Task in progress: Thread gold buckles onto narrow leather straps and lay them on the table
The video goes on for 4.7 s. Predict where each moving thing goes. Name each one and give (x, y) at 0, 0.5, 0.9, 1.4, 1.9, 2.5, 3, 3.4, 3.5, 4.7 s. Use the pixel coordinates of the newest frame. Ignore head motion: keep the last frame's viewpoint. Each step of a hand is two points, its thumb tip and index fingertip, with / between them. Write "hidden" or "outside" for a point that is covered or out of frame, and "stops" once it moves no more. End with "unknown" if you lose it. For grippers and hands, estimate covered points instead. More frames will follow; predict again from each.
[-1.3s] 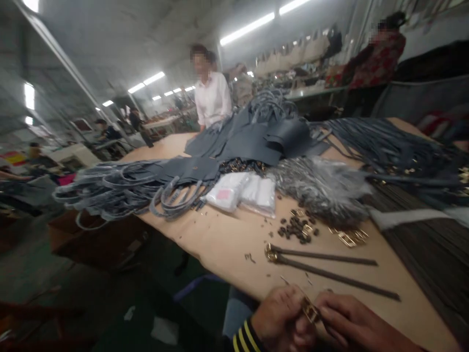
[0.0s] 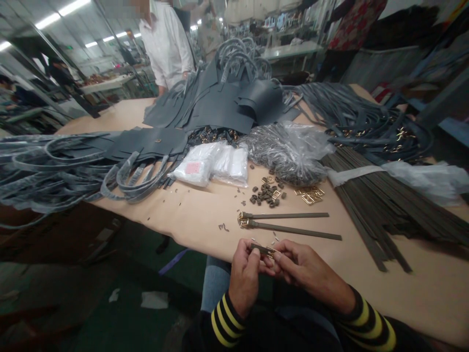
narrow olive leather strap: (267, 252) (271, 253) (269, 255) (270, 253) (270, 251) (270, 251) (274, 262) (274, 271) (273, 275) (272, 260)
left hand: (259, 248)/(260, 250) (269, 251)/(264, 254) (267, 252)/(262, 253) (263, 252)/(264, 253) (261, 245)/(258, 249) (265, 248)/(258, 250) (269, 260)/(282, 259) (268, 269)/(278, 270) (269, 271)/(275, 275) (270, 258)/(265, 258)
right hand: (271, 254)/(274, 264) (271, 252)/(273, 262) (269, 256)/(272, 264) (269, 252)/(273, 261) (269, 253)/(265, 260) (268, 249)/(266, 257) (273, 253)/(274, 260) (272, 258)/(274, 267) (272, 260)/(273, 267) (272, 262)/(266, 265)

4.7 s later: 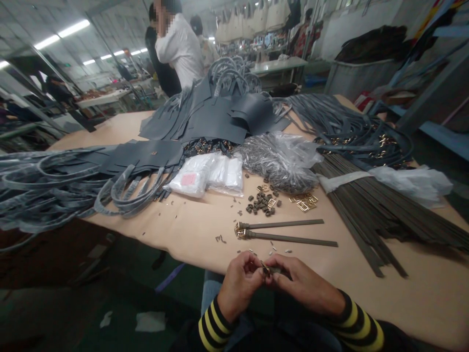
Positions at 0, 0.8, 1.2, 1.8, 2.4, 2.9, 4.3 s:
narrow olive leather strap: (270, 273) (270, 285) (274, 281) (285, 278) (307, 257) (274, 230) (287, 228)
gold buckle: (265, 268) (267, 279) (264, 274) (265, 276) (252, 257) (245, 246) (262, 262)
small olive keeper loop: hidden hidden hidden hidden hidden (264, 208) (276, 250)
left hand: (267, 270)/(263, 271) (271, 287)/(264, 276) (269, 280)/(261, 272) (270, 279)/(259, 279) (259, 258)/(259, 268) (252, 242)/(252, 256) (266, 257)/(266, 270)
right hand: (270, 275)/(264, 279) (271, 286)/(277, 286) (276, 284)/(281, 285) (281, 280)/(282, 282) (266, 260)/(267, 265) (265, 211)/(266, 215) (278, 256)/(275, 251)

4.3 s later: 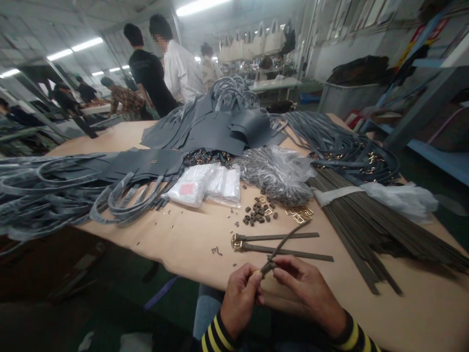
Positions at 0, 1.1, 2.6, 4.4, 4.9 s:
narrow olive leather strap: (283, 242) (282, 245) (309, 286) hidden hidden
small olive keeper loop: (273, 264) (264, 274) (270, 282) hidden hidden
left hand: (262, 271)/(262, 285) (270, 283)/(274, 264) (258, 279)/(259, 287) unknown
right hand: (274, 270)/(271, 265) (268, 275)/(273, 283) (277, 282)/(279, 293) unknown

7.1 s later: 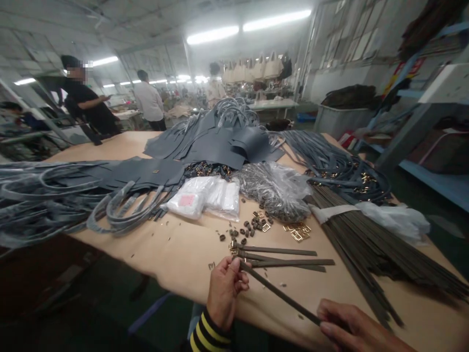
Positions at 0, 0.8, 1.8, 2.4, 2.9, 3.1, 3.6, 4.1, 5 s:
narrow olive leather strap: (284, 296) (268, 310) (266, 316) (260, 315) (264, 316) (266, 318) (279, 313) (275, 308) (275, 297)
left hand: (243, 258)/(242, 266) (234, 270)/(228, 276) (253, 280)/(249, 293) (243, 279)/(244, 300) (250, 297)/(256, 291) (247, 295)/(258, 297) (219, 278)/(225, 274) (242, 270)/(246, 274) (257, 281)/(259, 283)
right hand: (319, 321)/(334, 341) (273, 321)/(276, 327) (251, 292)/(255, 302) (251, 297)/(250, 304) (253, 295)/(254, 300) (254, 298)/(256, 306) (260, 297)/(264, 304) (254, 286)/(257, 299) (262, 286)/(268, 300)

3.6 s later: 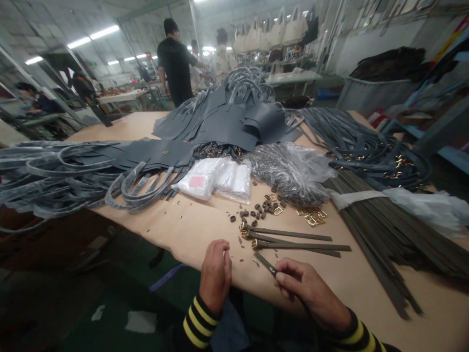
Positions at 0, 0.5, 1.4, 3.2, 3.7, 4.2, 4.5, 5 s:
narrow olive leather strap: (292, 291) (287, 286) (287, 276) hidden hidden (288, 273) (302, 266) (348, 245)
left hand: (230, 255)/(236, 251) (254, 249)/(257, 253) (268, 260)/(270, 262) unknown
right hand: (272, 275)/(276, 281) (266, 265)/(268, 276) (274, 265)/(280, 278) unknown

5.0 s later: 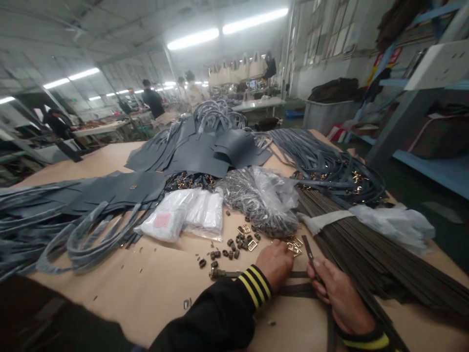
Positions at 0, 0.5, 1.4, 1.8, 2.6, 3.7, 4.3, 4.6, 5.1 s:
narrow olive leather strap: (325, 291) (325, 298) (292, 337) (279, 348) outside outside outside outside outside
gold buckle: (294, 248) (296, 248) (258, 307) (249, 324) outside outside outside outside outside
left hand: (291, 258)/(292, 260) (299, 260)/(297, 259) (259, 306)/(252, 302) (246, 319)/(240, 318) outside outside outside outside outside
right hand: (312, 257)/(313, 273) (309, 260)/(312, 275) (260, 309)/(268, 323) (250, 329)/(258, 335) outside outside outside outside outside

